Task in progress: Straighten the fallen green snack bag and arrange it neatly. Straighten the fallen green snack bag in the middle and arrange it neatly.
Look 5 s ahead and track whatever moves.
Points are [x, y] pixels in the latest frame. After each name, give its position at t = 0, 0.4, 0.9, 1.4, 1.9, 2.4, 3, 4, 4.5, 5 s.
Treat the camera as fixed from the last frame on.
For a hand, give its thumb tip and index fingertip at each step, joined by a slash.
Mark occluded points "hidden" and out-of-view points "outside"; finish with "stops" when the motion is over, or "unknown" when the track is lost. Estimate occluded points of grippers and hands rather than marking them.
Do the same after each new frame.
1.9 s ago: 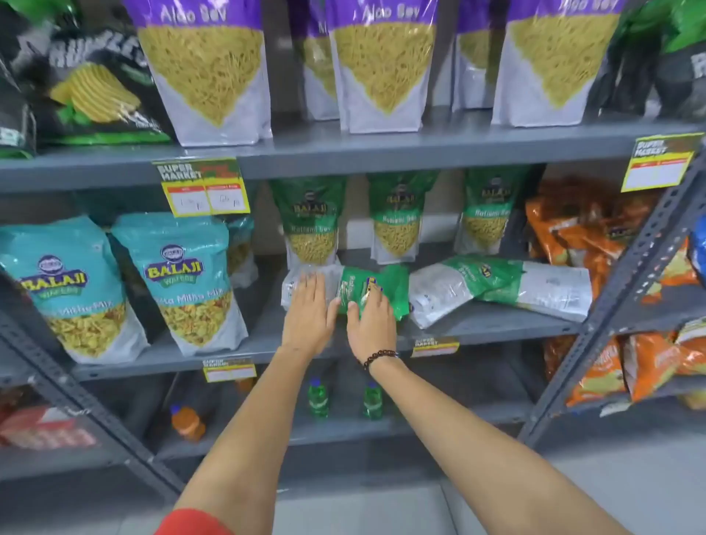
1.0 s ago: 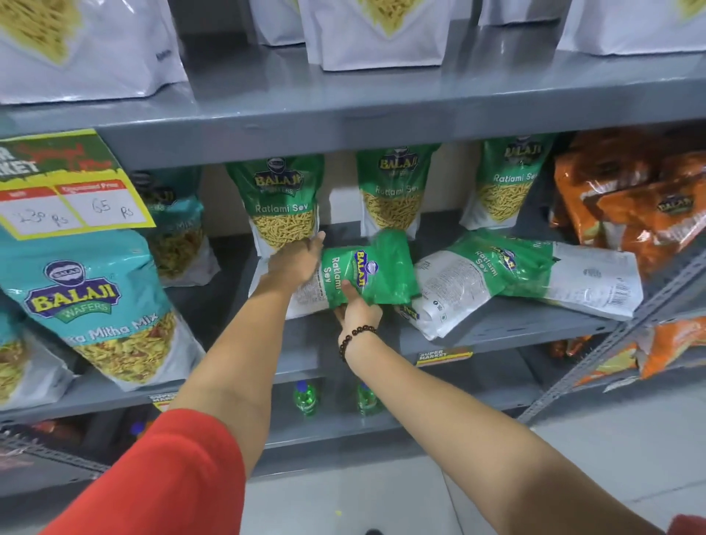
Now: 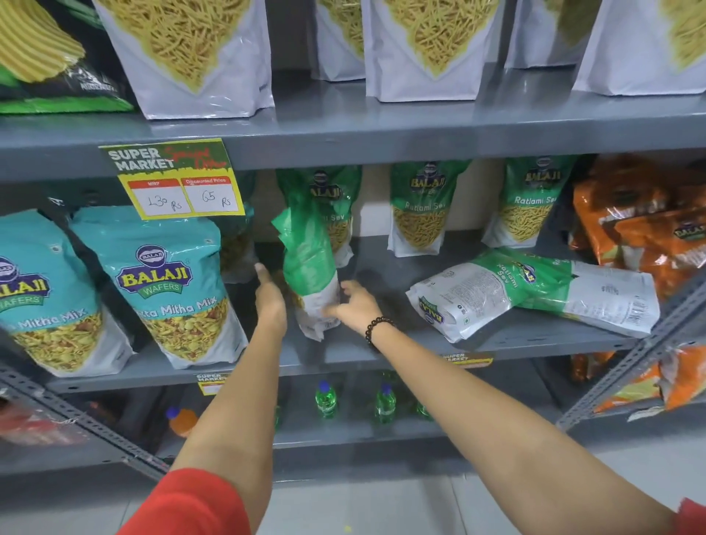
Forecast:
green Balaji Ratlami Sev bag: [310, 265] [318, 253] [321, 259] [317, 279] [315, 281] stops
green Balaji Ratlami Sev bag: [485, 291] [485, 291] [485, 291] [485, 291] [485, 291] [488, 289] [470, 291] [431, 251] [437, 256] [445, 243]
left hand: [254, 261]/[272, 279] [284, 264]/[276, 270] [322, 291]/[293, 279] [315, 315]/[282, 299] [323, 312]/[269, 285] [438, 273]/[405, 234] [469, 257]/[451, 260] [389, 243]/[392, 262] [388, 250]/[404, 270] [457, 264]/[431, 253]
right hand: [318, 314]/[335, 292] [330, 293]/[359, 265] [327, 285]/[346, 270] [324, 310]/[342, 291] [329, 304]/[363, 282] [461, 276]/[487, 277] [493, 268]/[504, 301] [475, 286]/[482, 262] [465, 289]/[486, 253] [469, 280]/[476, 259]

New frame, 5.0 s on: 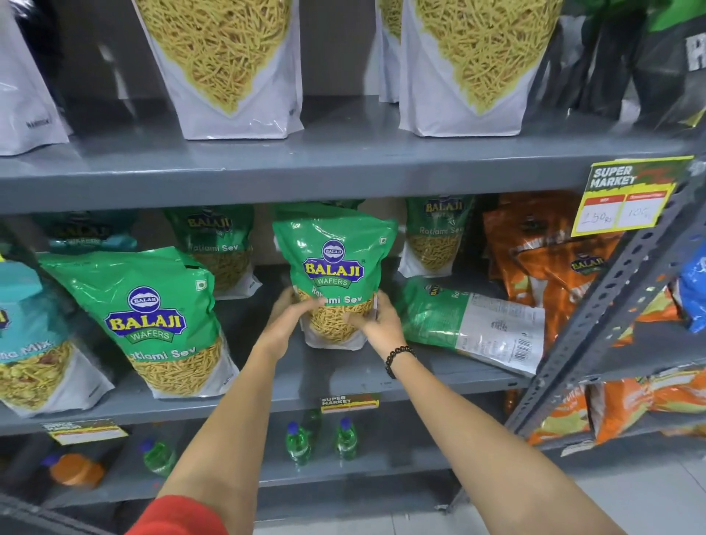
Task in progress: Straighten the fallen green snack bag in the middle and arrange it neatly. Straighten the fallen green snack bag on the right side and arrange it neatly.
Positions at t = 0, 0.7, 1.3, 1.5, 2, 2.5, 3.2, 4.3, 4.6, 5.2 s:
green Balaji Ratlami Sev bag: [334, 276] [331, 300] [333, 306] stops
green Balaji Ratlami Sev bag: [472, 324] [472, 324] [472, 324] [472, 324] [472, 324] [466, 327] [454, 323] [449, 263] [454, 269] [457, 273]
left hand: [327, 301]/[317, 287] [329, 334]/[298, 320] [332, 340]/[300, 325] [333, 341]/[300, 326] [319, 340]/[271, 324] [447, 338]/[409, 324] [440, 302]/[403, 329] [418, 233]/[416, 253] [428, 251]/[426, 270] [451, 275]/[444, 266]
right hand: [345, 317]/[360, 294] [346, 336]/[359, 317] [346, 344]/[358, 324] [346, 345]/[360, 326] [360, 353]/[395, 318] [457, 332]/[480, 308] [468, 287]/[472, 295] [469, 295]/[474, 277] [453, 309]/[473, 286] [498, 292]/[495, 288]

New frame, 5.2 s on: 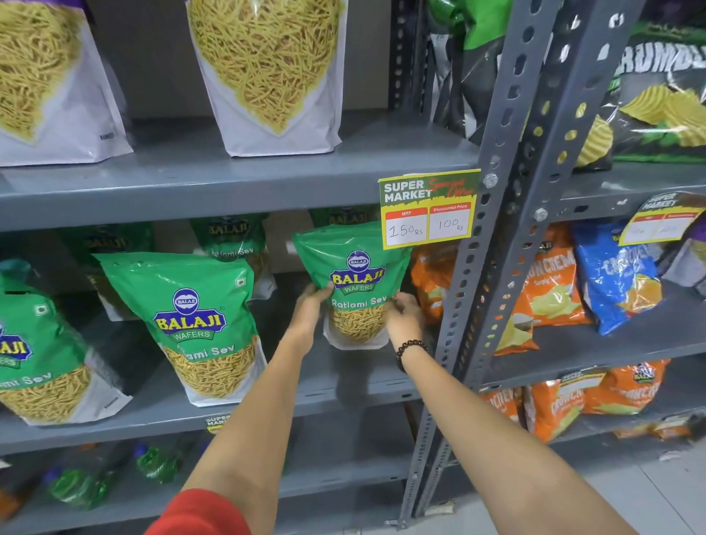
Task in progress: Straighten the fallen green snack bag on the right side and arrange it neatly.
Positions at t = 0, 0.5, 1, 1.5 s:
green Balaji Ratlami Sev bag: [355, 285] [357, 289] [365, 315] [367, 315]
left hand: [333, 288]/[334, 279] [349, 304]/[334, 289] [360, 332]/[339, 317] [360, 332]/[336, 319]
right hand: [387, 303]/[390, 299] [371, 310]/[382, 297] [380, 336]/[390, 324] [382, 340]/[394, 327]

